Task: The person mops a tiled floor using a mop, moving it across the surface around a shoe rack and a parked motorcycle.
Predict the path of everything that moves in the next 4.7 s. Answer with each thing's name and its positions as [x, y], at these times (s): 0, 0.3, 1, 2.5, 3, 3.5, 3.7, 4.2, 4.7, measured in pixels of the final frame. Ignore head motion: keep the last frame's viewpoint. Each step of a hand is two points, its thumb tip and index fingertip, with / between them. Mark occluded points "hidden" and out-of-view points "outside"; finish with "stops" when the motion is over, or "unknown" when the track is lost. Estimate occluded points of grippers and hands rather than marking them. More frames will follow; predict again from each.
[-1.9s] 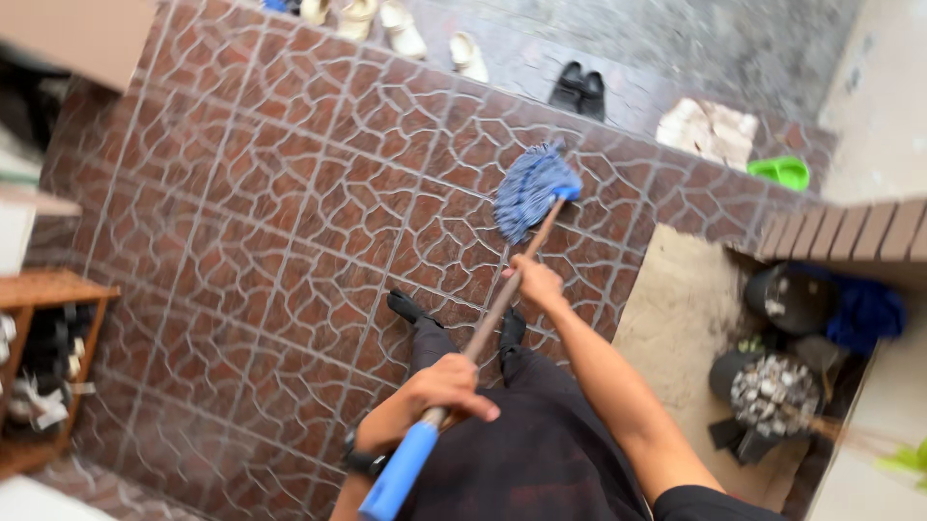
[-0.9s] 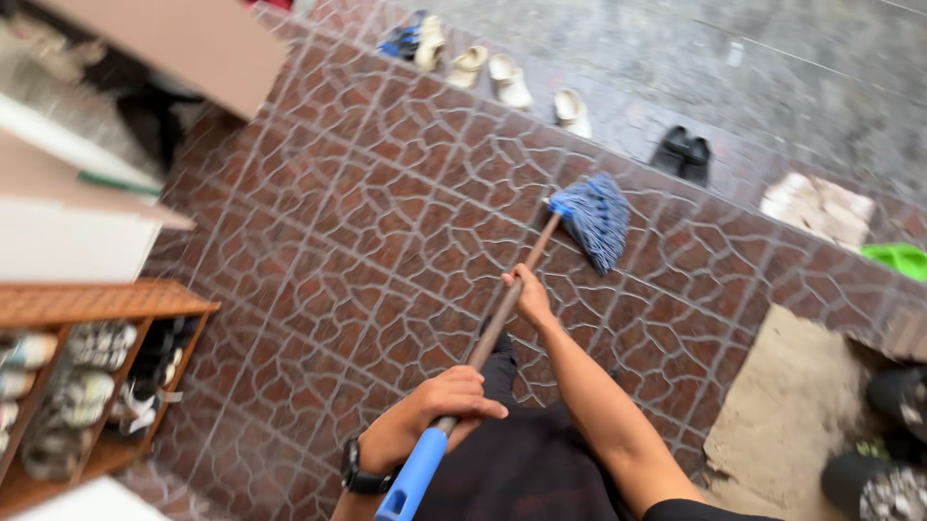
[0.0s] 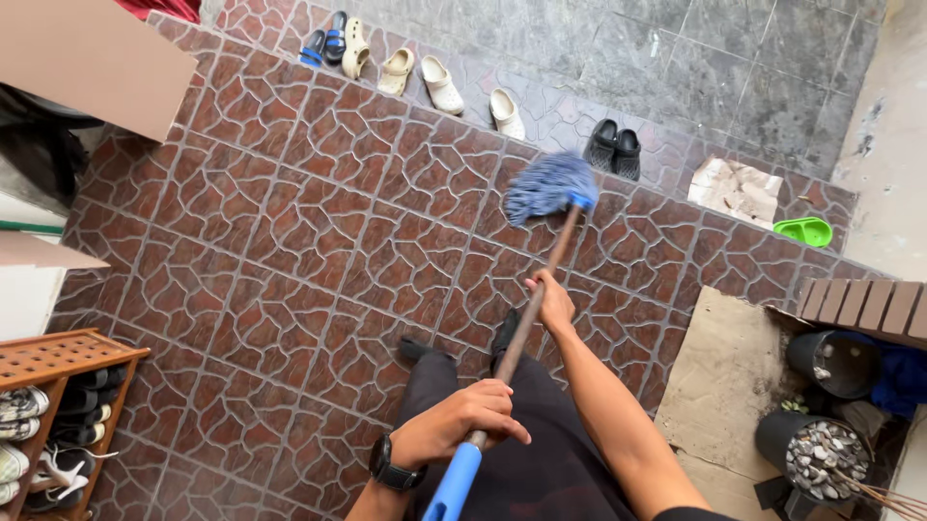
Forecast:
blue string mop with wooden handle: [530, 311] [522, 320] [329, 349] [311, 308] [257, 352] [328, 248] [311, 234] [258, 226] [232, 302]
left hand: [500, 448]/[524, 443] [483, 440]/[507, 433] [303, 506]/[299, 500] [239, 433]/[227, 424] [222, 483]/[197, 488] [260, 349]/[250, 341] [222, 314]/[210, 301] [231, 300]/[209, 287] [206, 381]/[178, 376]
right hand: [524, 282]/[532, 282] [522, 291]/[532, 294] [354, 302]/[365, 298] [347, 272]/[360, 271] [307, 323]/[310, 314] [366, 222]/[379, 217] [355, 215]/[369, 216] [297, 216]/[307, 212] [296, 294]/[294, 286]

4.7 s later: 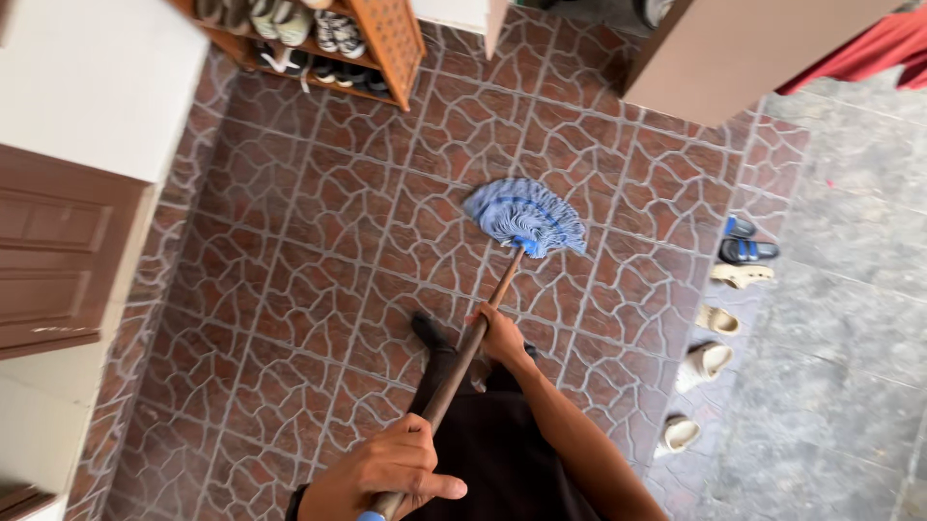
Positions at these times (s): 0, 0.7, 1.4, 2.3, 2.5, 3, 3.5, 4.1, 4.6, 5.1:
blue string mop with wooden handle: [477, 333] [567, 316] [456, 236] [565, 217] [608, 227] [538, 220] [359, 214] [441, 246] [514, 269] [402, 194]
left hand: [447, 489]/[458, 490] [524, 362]/[537, 359] [397, 301]/[415, 282] [543, 253]/[553, 244] [578, 255]/[594, 245] [511, 252]/[529, 237] [314, 297]/[324, 266] [375, 302]/[386, 295] [455, 295]/[469, 293] [339, 243]/[336, 222]
right hand: [470, 322]/[477, 317] [569, 304]/[573, 309] [464, 247]/[465, 239] [559, 225]/[562, 212] [602, 229]/[611, 226] [541, 223]/[542, 223] [383, 217]/[386, 209] [460, 263]/[464, 251] [526, 264]/[531, 272] [429, 189]/[436, 190]

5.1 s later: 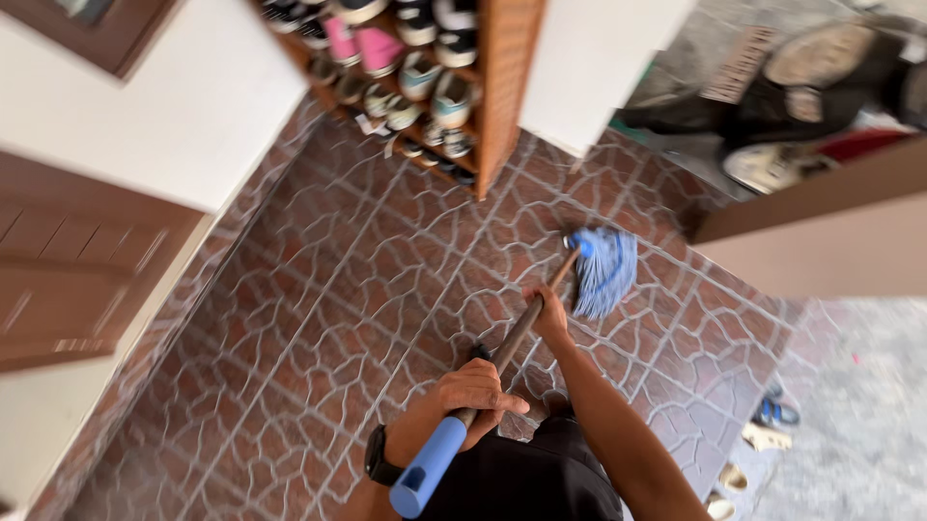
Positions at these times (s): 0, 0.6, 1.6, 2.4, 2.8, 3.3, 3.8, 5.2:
blue string mop with wooden handle: [527, 318] [545, 315] [637, 259] [698, 240] [683, 229] [613, 199] [667, 253] [546, 274]
left hand: [508, 412]/[528, 407] [550, 462]/[579, 452] [672, 316]/[702, 307] [730, 307]/[767, 298] [724, 273]/[756, 261] [653, 273]/[696, 256] [705, 291]/[737, 280] [554, 339]/[575, 320]
right hand: [525, 289]/[530, 292] [529, 294]/[540, 289] [604, 253]/[608, 251] [665, 231]/[671, 229] [643, 226]/[651, 227] [575, 213]/[580, 200] [624, 261]/[631, 261] [536, 263]/[537, 253]

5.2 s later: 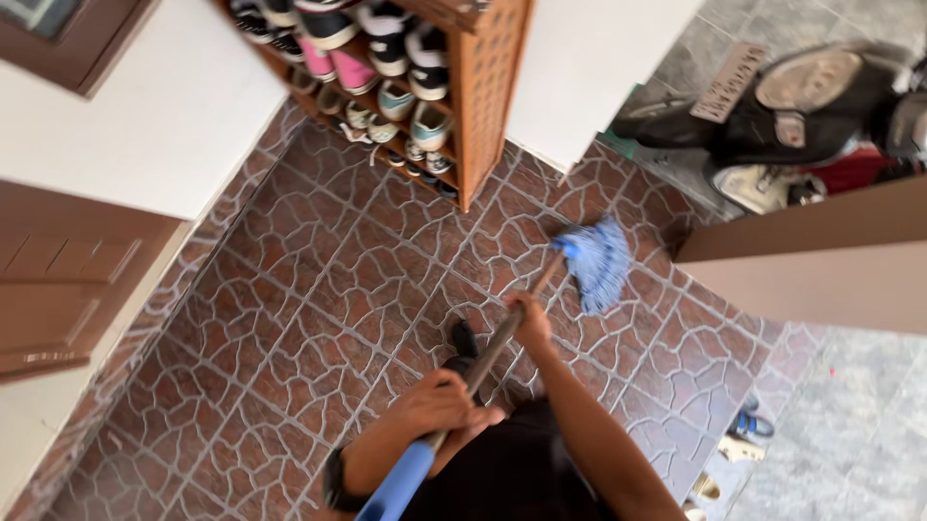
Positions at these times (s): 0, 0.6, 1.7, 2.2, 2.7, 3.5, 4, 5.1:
blue string mop with wooden handle: [507, 331] [504, 383] [530, 402] [379, 399] [508, 421] [540, 438] [348, 404] outside
left hand: [488, 435]/[507, 421] outside outside outside outside outside outside outside
right hand: [508, 303]/[510, 293] [493, 350]/[504, 347] [529, 360]/[533, 357] [388, 360]/[398, 355] [510, 394]/[515, 382] [540, 403]/[546, 399] [375, 360]/[384, 347] outside/[594, 515]

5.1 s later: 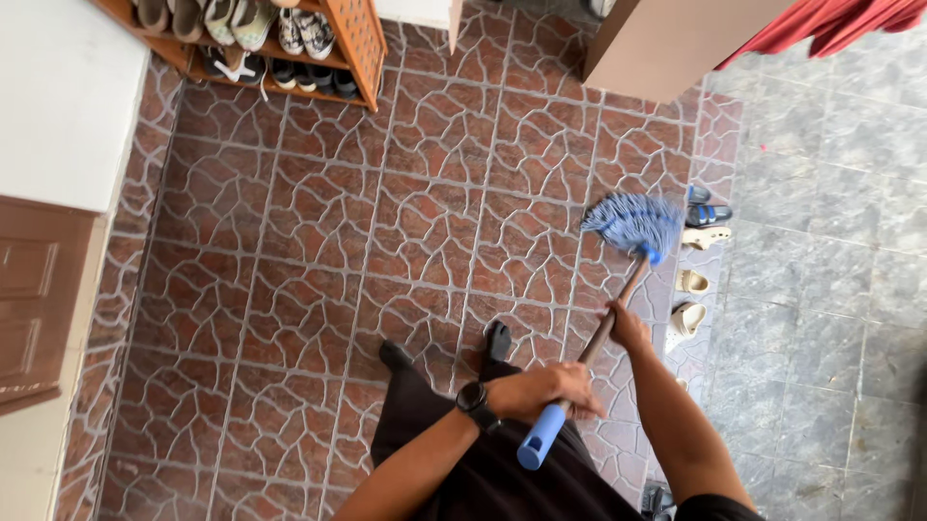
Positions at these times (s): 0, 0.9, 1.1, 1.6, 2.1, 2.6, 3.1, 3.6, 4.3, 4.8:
blue string mop with wooden handle: [605, 326] [270, 388] [238, 422] [383, 384] [546, 391] [398, 379] [237, 475] [404, 427] [482, 444] [250, 459]
left hand: [580, 418]/[604, 423] outside outside outside [520, 500]/[534, 492] [327, 500]/[337, 494] outside outside outside outside
right hand: [590, 307]/[602, 299] [313, 352]/[316, 340] [274, 393]/[292, 382] [399, 358]/[407, 352] [545, 356]/[553, 350] [423, 340]/[426, 332] [267, 443]/[282, 431] [429, 394]/[427, 383] [486, 399]/[494, 403] [284, 420]/[289, 411]

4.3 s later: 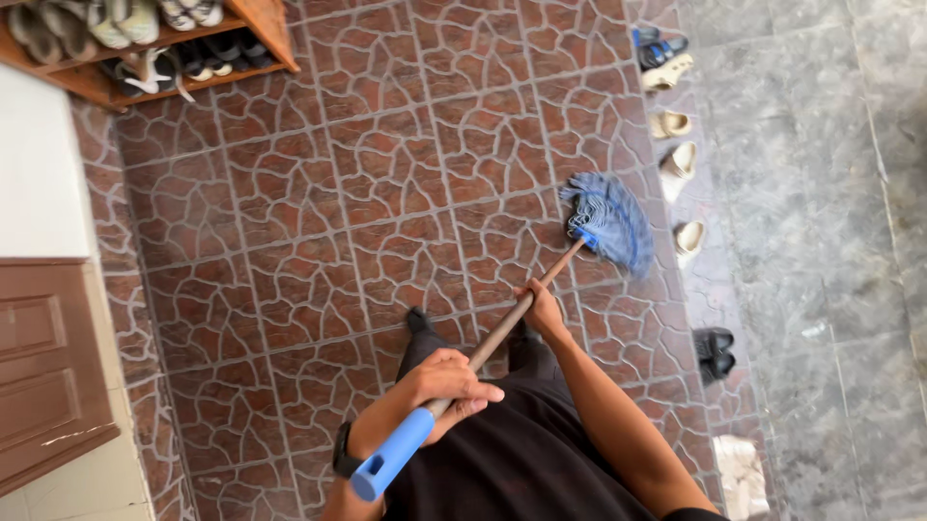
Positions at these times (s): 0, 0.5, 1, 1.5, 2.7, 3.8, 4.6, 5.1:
blue string mop with wooden handle: [517, 313] [305, 398] [374, 404] [525, 397] [441, 385] [586, 469] [611, 482] outside
left hand: [490, 408]/[496, 395] outside outside [481, 479]/[497, 467] [365, 504]/[376, 511] outside outside outside
right hand: [515, 289]/[524, 292] [334, 372]/[335, 363] [386, 374]/[399, 365] [519, 364]/[527, 369] [431, 354]/[441, 357] [558, 415]/[556, 421] [564, 430]/[567, 433] [606, 477]/[601, 482]

